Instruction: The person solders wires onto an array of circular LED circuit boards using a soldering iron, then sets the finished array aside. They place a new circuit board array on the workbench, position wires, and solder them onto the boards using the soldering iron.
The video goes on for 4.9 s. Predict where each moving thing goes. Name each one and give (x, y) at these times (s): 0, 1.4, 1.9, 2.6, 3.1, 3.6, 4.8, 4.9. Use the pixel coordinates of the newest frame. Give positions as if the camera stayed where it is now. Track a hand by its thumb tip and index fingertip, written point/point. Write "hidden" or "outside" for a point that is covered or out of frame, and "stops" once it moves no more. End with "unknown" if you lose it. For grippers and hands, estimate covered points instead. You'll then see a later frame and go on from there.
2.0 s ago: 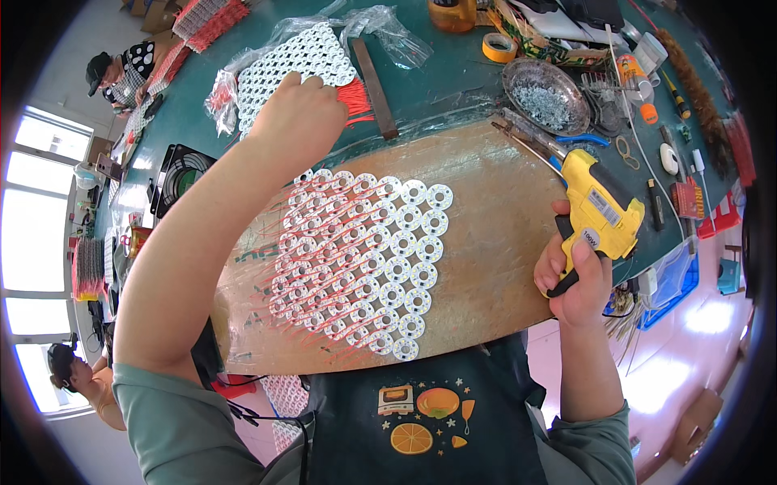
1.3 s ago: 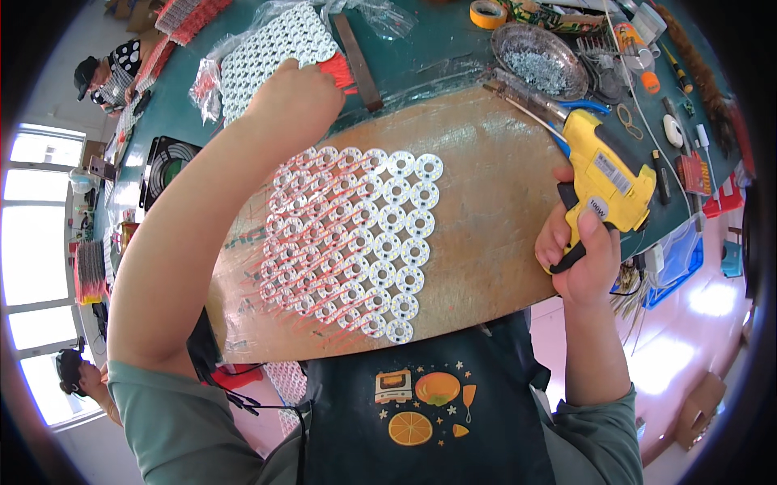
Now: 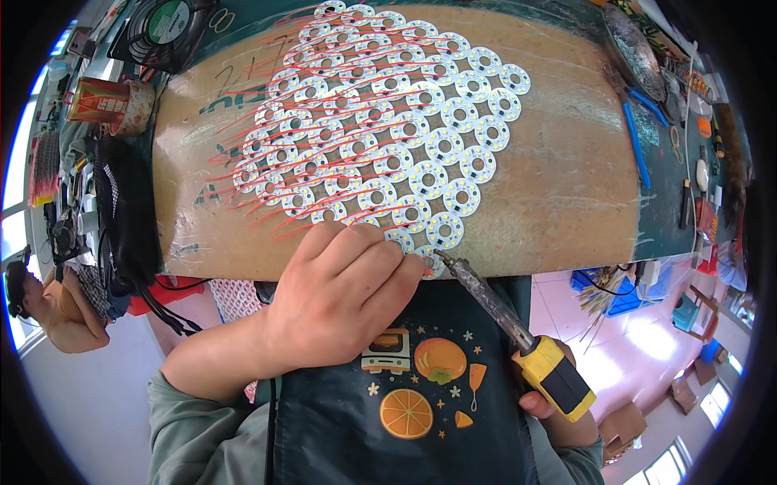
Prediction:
yellow soldering gun: (538, 358) (539, 364) (536, 365) (550, 341) (545, 338) (549, 339) (544, 350) (549, 352)
small bunch of red wires: (426, 270) (427, 280) (428, 278) (435, 257) (440, 241) (441, 239) (438, 233) (438, 233)
left hand: (389, 294)/(414, 261) (394, 309)/(415, 275) (393, 307)/(414, 275) (396, 269)/(423, 246) (401, 253)/(428, 231) (406, 251)/(428, 232) (402, 262)/(432, 245) (402, 262)/(433, 246)
right hand: (505, 406)/(512, 356) (515, 417)/(514, 364) (504, 412)/(516, 364) (518, 393)/(520, 355) (507, 394)/(515, 348) (514, 399)/(523, 359) (506, 402)/(515, 360) (515, 402)/(518, 360)

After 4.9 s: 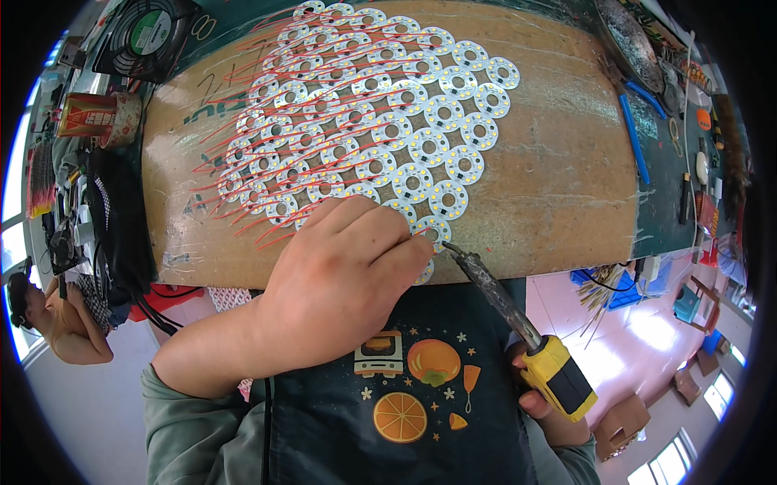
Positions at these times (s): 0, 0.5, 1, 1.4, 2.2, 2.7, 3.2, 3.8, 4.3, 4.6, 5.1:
yellow soldering gun: (545, 354) (543, 352) (547, 338) (524, 312) (528, 307) (601, 291) (643, 205) (638, 196) stops
small bunch of red wires: (426, 236) (426, 237) (414, 209) (403, 185) (405, 181) hidden hidden hidden hidden hidden hidden
left hand: (391, 268)/(420, 251) (393, 269)/(421, 250) (383, 242)/(405, 227) (374, 195)/(388, 184) (364, 206)/(396, 186) (375, 170)/(389, 151) outside outside outside outside outside
right hand: (511, 404)/(514, 361) (503, 408)/(513, 368) (517, 396)/(513, 354) (482, 369)/(488, 342) (492, 366)/(495, 347) (557, 352)/(543, 322) (627, 280)/(603, 201) (622, 280)/(592, 195) (617, 270)/(589, 195) unknown

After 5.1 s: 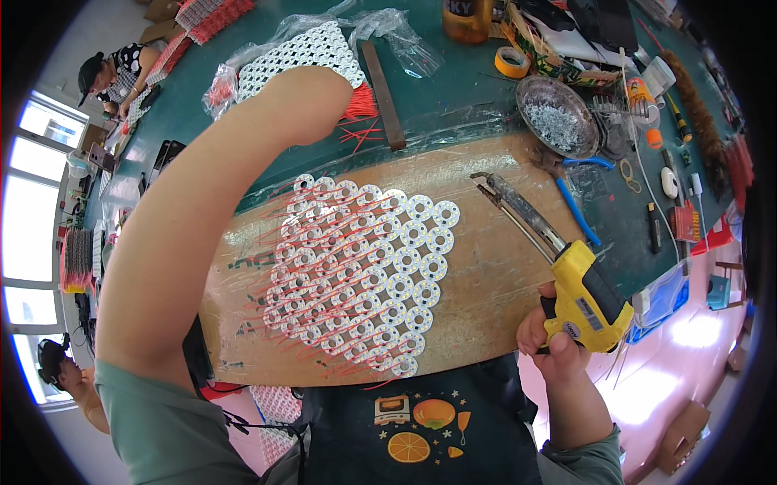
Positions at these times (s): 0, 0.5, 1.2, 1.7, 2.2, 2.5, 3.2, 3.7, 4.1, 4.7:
yellow soldering gun: (577, 272) (579, 271) (588, 269) (514, 383) (520, 385) (519, 385) (525, 385) (532, 388) stops
small bunch of red wires: (353, 102) (343, 114) (385, 211) (397, 325) (397, 333) (397, 333) (397, 330) (419, 323) stops
left hand: (317, 114)/(320, 113) (301, 133)/(307, 132) (361, 226)/(359, 215) (374, 344)/(385, 319) (374, 346)/(384, 324) (377, 348)/(384, 324) (376, 342)/(384, 321) (391, 343)/(407, 319) stops
right hand: (558, 342)/(540, 280) (560, 343)/(540, 279) (566, 342)/(546, 277) (485, 439)/(489, 413) (494, 437)/(493, 406) (491, 435)/(492, 405) (496, 435)/(505, 416) (499, 435)/(508, 415) stops

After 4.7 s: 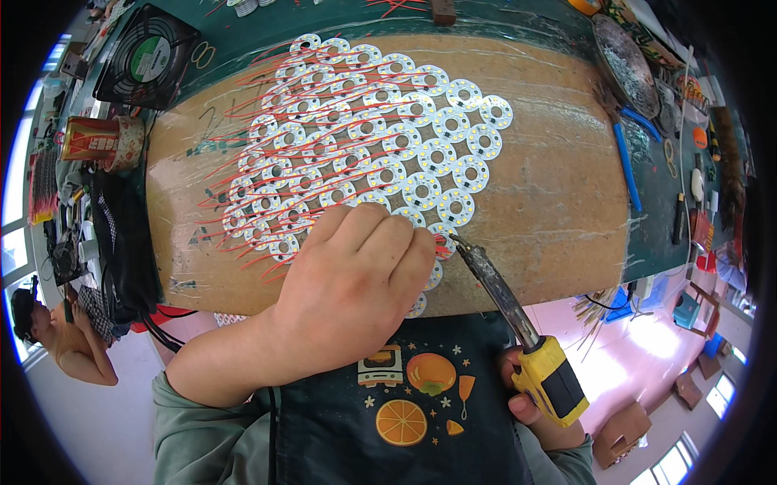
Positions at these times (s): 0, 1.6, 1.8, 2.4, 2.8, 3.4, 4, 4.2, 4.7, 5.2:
yellow soldering gun: (539, 355) (531, 361) (537, 362) (540, 354) (531, 351) (526, 342) (519, 338) (528, 344) (527, 355) (517, 353)
array of white circular LED boards: (364, 161) (364, 161) (364, 161) (363, 169) (359, 184) (353, 187) stops
small bunch of red wires: (439, 247) (442, 265) (442, 265) (417, 287) (376, 317) (401, 251) (400, 247) (402, 247) (401, 260) (402, 258)
left hand: (397, 273)/(420, 240) (404, 284)/(429, 255) (403, 284)/(428, 256) (380, 305)/(408, 275) (336, 325)/(365, 298) (355, 260)/(384, 233) (362, 265)/(385, 230) (363, 265)/(386, 230) (362, 276)/(384, 247) (359, 271)/(384, 246)
right hand: (498, 405)/(502, 371) (497, 407)/(498, 367) (499, 410)/(500, 373) (501, 404)/(503, 369) (490, 401)/(493, 363) (488, 399)/(492, 363) (480, 393)/(484, 361) (486, 400)/(490, 372) (487, 407)/(490, 368) (481, 407)/(486, 363)

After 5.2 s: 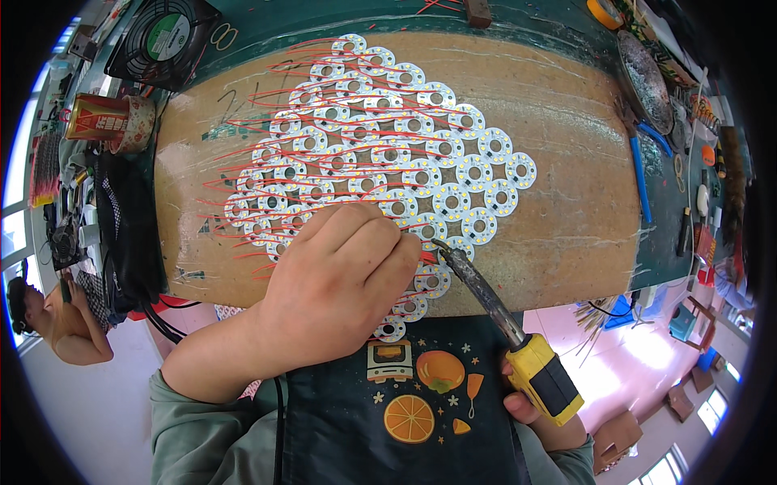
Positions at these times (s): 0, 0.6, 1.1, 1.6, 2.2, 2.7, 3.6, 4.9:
yellow soldering gun: (527, 354) (546, 359) (537, 357) (532, 357) (554, 372) (533, 372) (549, 356) (538, 326)
small bunch of red wires: (427, 256) (457, 275) (452, 254) (452, 254) (451, 256) (455, 268) (451, 261) (449, 203)
left hand: (382, 268)/(410, 243) (402, 284)/(438, 262) (405, 276)/(437, 253) (410, 275)/(439, 254) (406, 273)/(442, 250) (418, 285)/(444, 266) (412, 266)/(442, 252) (406, 209)/(439, 198)
right hand: (491, 407)/(496, 363) (508, 409)/(510, 375) (501, 405)/(502, 367) (501, 405)/(502, 364) (501, 420)/(514, 367) (502, 423)/(508, 375) (511, 404)/(511, 376) (500, 381)/(502, 363)

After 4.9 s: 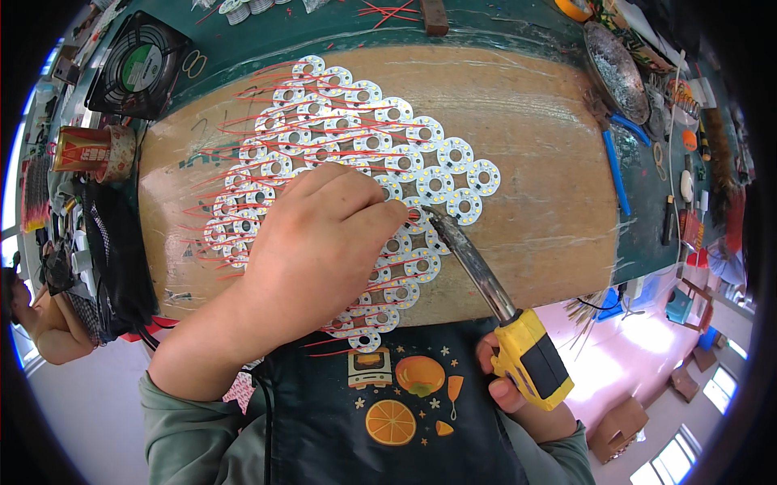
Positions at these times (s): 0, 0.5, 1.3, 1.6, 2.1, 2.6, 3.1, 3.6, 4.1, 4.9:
yellow soldering gun: (517, 329) (522, 342) (519, 339) (518, 338) (539, 341) (529, 343) (532, 347) (530, 355) (527, 356) (548, 337)
small bunch of red wires: (413, 216) (413, 229) (412, 221) (413, 223) (428, 229) (442, 234) (444, 235) (438, 234) (438, 236) hidden
left hand: (372, 225)/(402, 212) (367, 241)/(398, 222) (371, 245)/(404, 231) (371, 246)/(406, 230) (390, 250)/(418, 238) (400, 253)/(431, 239) (402, 252)/(432, 237) (404, 260)/(427, 246) (404, 257)/(429, 245) (366, 58)/(365, 37)
right hand: (481, 385)/(484, 367) (484, 395)/(491, 377) (480, 394)/(490, 374) (481, 396)/(494, 376) (501, 393)/(501, 373) (493, 392)/(499, 376) (496, 397)/(501, 380) (495, 404)/(502, 386) (494, 403)/(498, 385) (510, 393)/(516, 339)

